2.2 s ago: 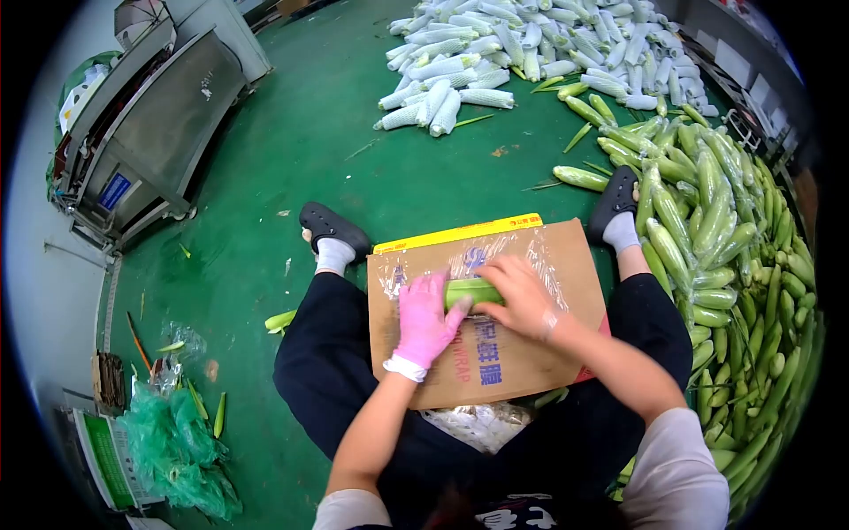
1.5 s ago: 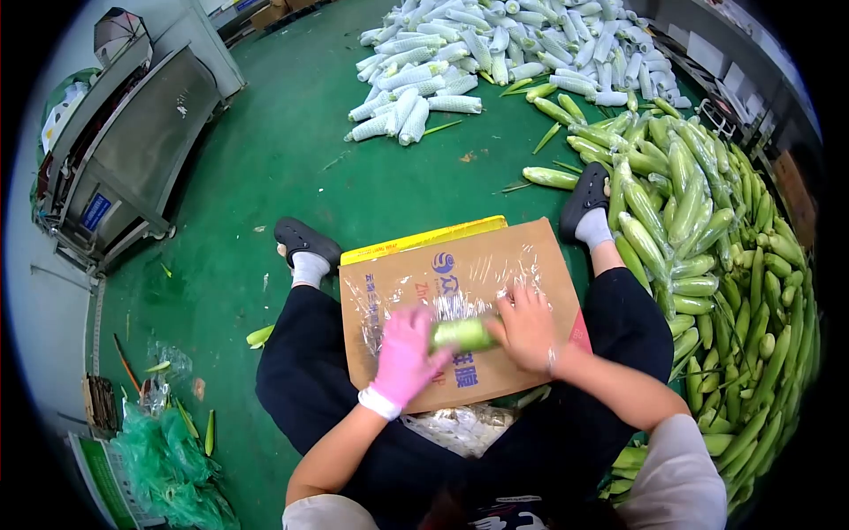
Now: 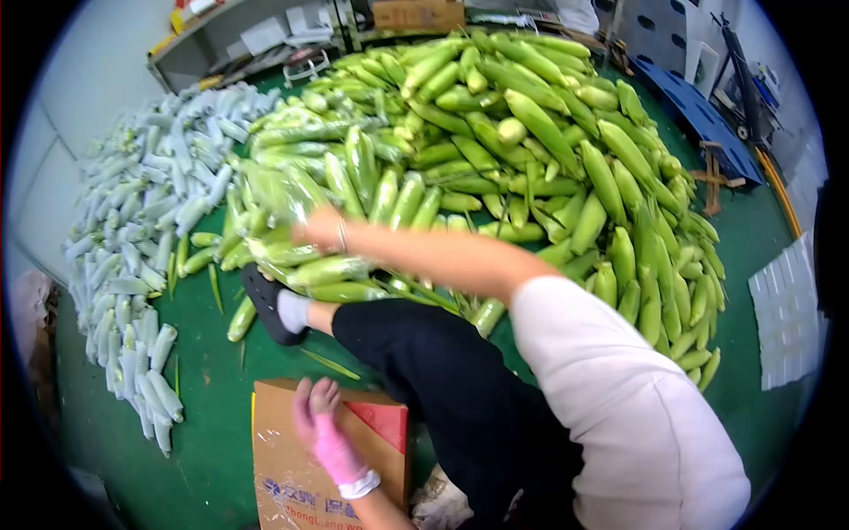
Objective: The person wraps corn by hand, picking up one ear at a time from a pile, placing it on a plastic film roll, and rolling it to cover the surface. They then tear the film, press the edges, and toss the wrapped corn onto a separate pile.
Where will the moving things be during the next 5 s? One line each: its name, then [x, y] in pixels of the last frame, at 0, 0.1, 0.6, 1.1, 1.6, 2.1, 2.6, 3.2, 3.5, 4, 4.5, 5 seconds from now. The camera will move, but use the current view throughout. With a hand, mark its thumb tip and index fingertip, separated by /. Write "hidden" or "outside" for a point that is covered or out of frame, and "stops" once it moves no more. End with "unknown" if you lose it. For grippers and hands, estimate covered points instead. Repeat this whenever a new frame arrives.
green ear of corn: [276, 199] [287, 138] hidden hidden hidden hidden hidden hidden hidden hidden hidden hidden
green ear of corn: hidden hidden hidden [321, 299] [261, 511] [270, 506] outside [336, 501] [463, 520] [303, 395] hidden hidden
clear plastic wrap film: [295, 503] [295, 503] [295, 503] [265, 516] outside [242, 528] outside [263, 522] [265, 516] [283, 502] [299, 477] [289, 491]
left hand: [320, 402]/[307, 385] [312, 445]/[308, 433] [322, 529]/[308, 520] outside outside [284, 515]/[256, 514] outside [347, 517]/[341, 511] outside/[466, 529] [347, 416]/[306, 402] [319, 529]/[319, 525] outside
right hand: [296, 239]/[309, 235] [329, 182]/[330, 158] [546, 268]/[541, 252] [352, 339]/[316, 287] [281, 498]/[247, 504] [296, 497]/[277, 490] [337, 512]/[330, 506] [313, 526]/[303, 517] [330, 514]/[325, 511] [344, 386]/[336, 420] [474, 247]/[465, 227] [455, 277]/[433, 231]

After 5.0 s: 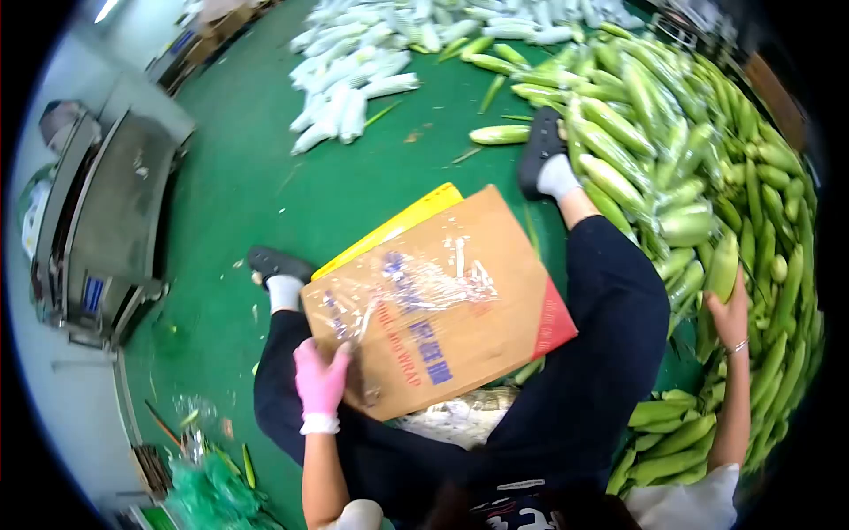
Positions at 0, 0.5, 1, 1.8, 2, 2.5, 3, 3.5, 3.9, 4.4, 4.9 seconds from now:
green ear of corn: [722, 272] [390, 304] [414, 281] [443, 323] [485, 396] [497, 386] [690, 216] hidden hidden hidden hidden
green ear of corn: hidden hidden hidden hidden hidden hidden hidden [594, 168] [370, 293] [403, 283] [425, 350]
clear plastic wrap film: [411, 285] [358, 285] [397, 278] [414, 275] [404, 290] [492, 298] [473, 293] [422, 282] [399, 274] [413, 271] [431, 286]
left hand: [345, 349]/[319, 344] [309, 334]/[319, 333] [393, 326]/[369, 290] [436, 352]/[411, 332] [473, 413]/[481, 422] [500, 344]/[492, 327] [478, 312]/[479, 301] [362, 347]/[327, 336] [335, 333]/[334, 340] [394, 309]/[369, 276] [416, 370]/[395, 334]
right hand: [702, 305]/[720, 264] [395, 315]/[365, 285] [482, 276]/[479, 266] [380, 327]/[377, 315] [407, 351]/[390, 320] [541, 414]/[527, 421] [699, 218]/[719, 222] [615, 219]/[623, 172] [416, 304]/[381, 272] [454, 303]/[454, 280] [446, 342]/[456, 316]

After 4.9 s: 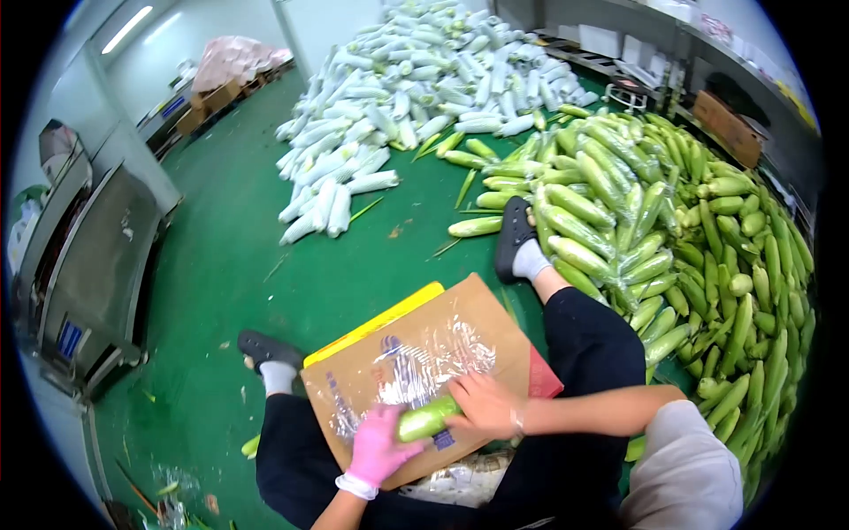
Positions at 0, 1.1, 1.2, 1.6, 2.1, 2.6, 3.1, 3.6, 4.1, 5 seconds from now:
green ear of corn: [430, 417] [456, 444] [448, 419] [505, 190] [386, 195] stops
green ear of corn: [742, 329] [742, 329] [742, 329] [742, 329] [631, 350] [384, 343] [382, 376] [427, 384] [403, 370] [520, 491]
clear plastic wrap film: [427, 364] [424, 358] [424, 358] [424, 358] [424, 358] [380, 375] [391, 347] [433, 357] [385, 351] [404, 369]
left hand: [423, 436]/[401, 406] [446, 422]/[448, 409] [450, 351]/[445, 340] [467, 339]/[461, 328] unknown
right hand: [448, 408]/[454, 386] [515, 443]/[513, 420] [513, 435]/[510, 421] [548, 202]/[554, 203] unknown

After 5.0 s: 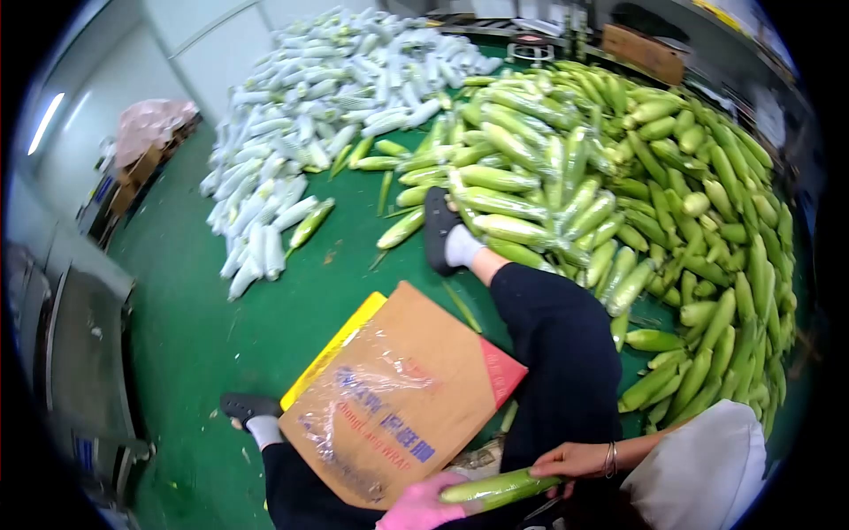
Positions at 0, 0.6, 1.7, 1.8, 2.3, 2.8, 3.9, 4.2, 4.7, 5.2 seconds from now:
green ear of corn: [501, 489] [489, 146] hidden hidden hidden hidden hidden hidden hidden hidden
green ear of corn: hidden hidden [298, 393] [298, 426] [295, 454] [316, 379] [363, 399] [361, 397] [393, 424] [402, 448]
piece of corn husk: hidden hidden [336, 383] [324, 411] outside stops
clear plastic wrap film: [365, 391] [365, 391] [350, 393] [317, 405] [317, 405] [305, 426] [348, 393] [347, 388] [356, 402] [353, 414]
left hand: [469, 497]/[469, 472] [388, 406]/[379, 390] [312, 434]/[309, 421] [306, 443]/[314, 422] [293, 462]/[316, 451] [324, 446]/[311, 454] [351, 420]/[337, 410] [373, 433]/[329, 405] [393, 452]/[366, 432] [410, 462]/[372, 440]
right hand: [527, 472]/[526, 484] [585, 212]/[578, 184] [287, 401]/[284, 371] [282, 439]/[276, 406] outside [341, 390]/[318, 357] [405, 371]/[396, 357] [418, 369]/[401, 358] [444, 397]/[428, 386] [414, 426]/[410, 409]

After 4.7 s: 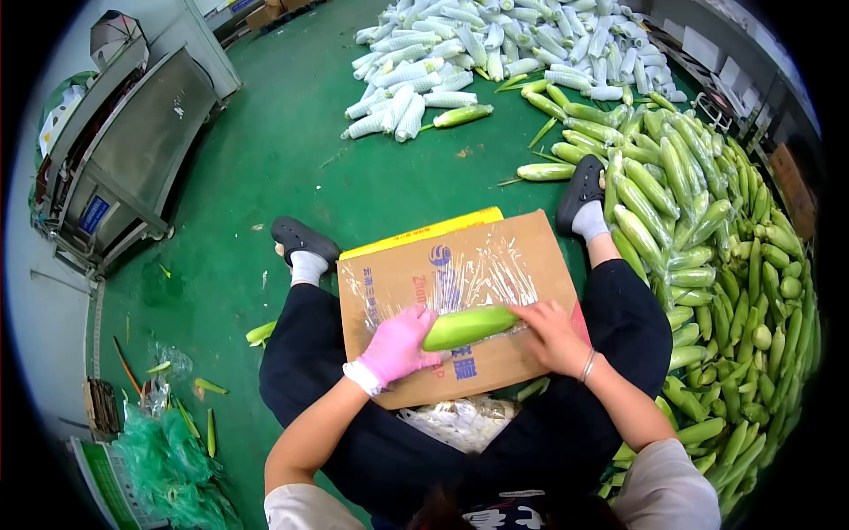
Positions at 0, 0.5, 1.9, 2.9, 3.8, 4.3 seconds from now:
green ear of corn: [467, 327] [459, 355] [616, 238] hidden hidden hidden
green ear of corn: hidden hidden hidden [707, 314] [447, 268] [457, 342]
clear plastic wrap film: [458, 285] [444, 295] [507, 303] [445, 273] [436, 257] [442, 292]
left hand: [446, 354]/[434, 320] [456, 373]/[436, 331] [591, 285]/[584, 267] [375, 324]/[351, 317] [428, 294]/[411, 259] [454, 368]/[434, 336]
right hand: [529, 331]/[525, 312] [485, 340]/[493, 322] [594, 261]/[594, 274] [705, 358]/[718, 332] [497, 294]/[502, 277] [500, 317]/[497, 291]

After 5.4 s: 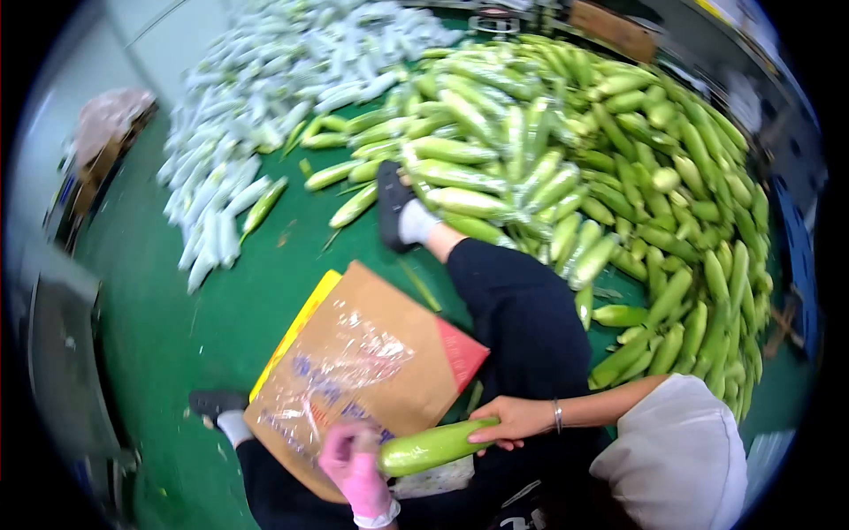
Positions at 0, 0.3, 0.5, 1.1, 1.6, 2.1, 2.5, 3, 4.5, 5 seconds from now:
green ear of corn: [435, 447] [397, 228] [423, 110] hidden hidden hidden hidden hidden hidden hidden
green ear of corn: hidden hidden hidden [628, 235] [297, 406] [316, 379] [378, 440] [359, 401] hidden hidden
clear plastic wrap film: [338, 371] [338, 371] [338, 371] [332, 372] [295, 383] [309, 373] [328, 408] [314, 385] [352, 368] [329, 376]
left hand: [376, 429]/[376, 429] [404, 325]/[393, 309] [344, 378]/[345, 365] [296, 456]/[282, 455] [276, 456]/[286, 456] [320, 409]/[287, 390] [389, 461]/[357, 441] [369, 421]/[337, 406] [314, 441]/[320, 434] [304, 466]/[288, 464]
right hand: [463, 435]/[466, 437] [405, 258]/[414, 266] [480, 148]/[477, 138] [617, 271]/[626, 243] [329, 401]/[291, 388] [378, 366]/[370, 356] [387, 418]/[377, 401] [319, 414]/[317, 409] [635, 329]/[630, 312] [638, 280]/[644, 248]

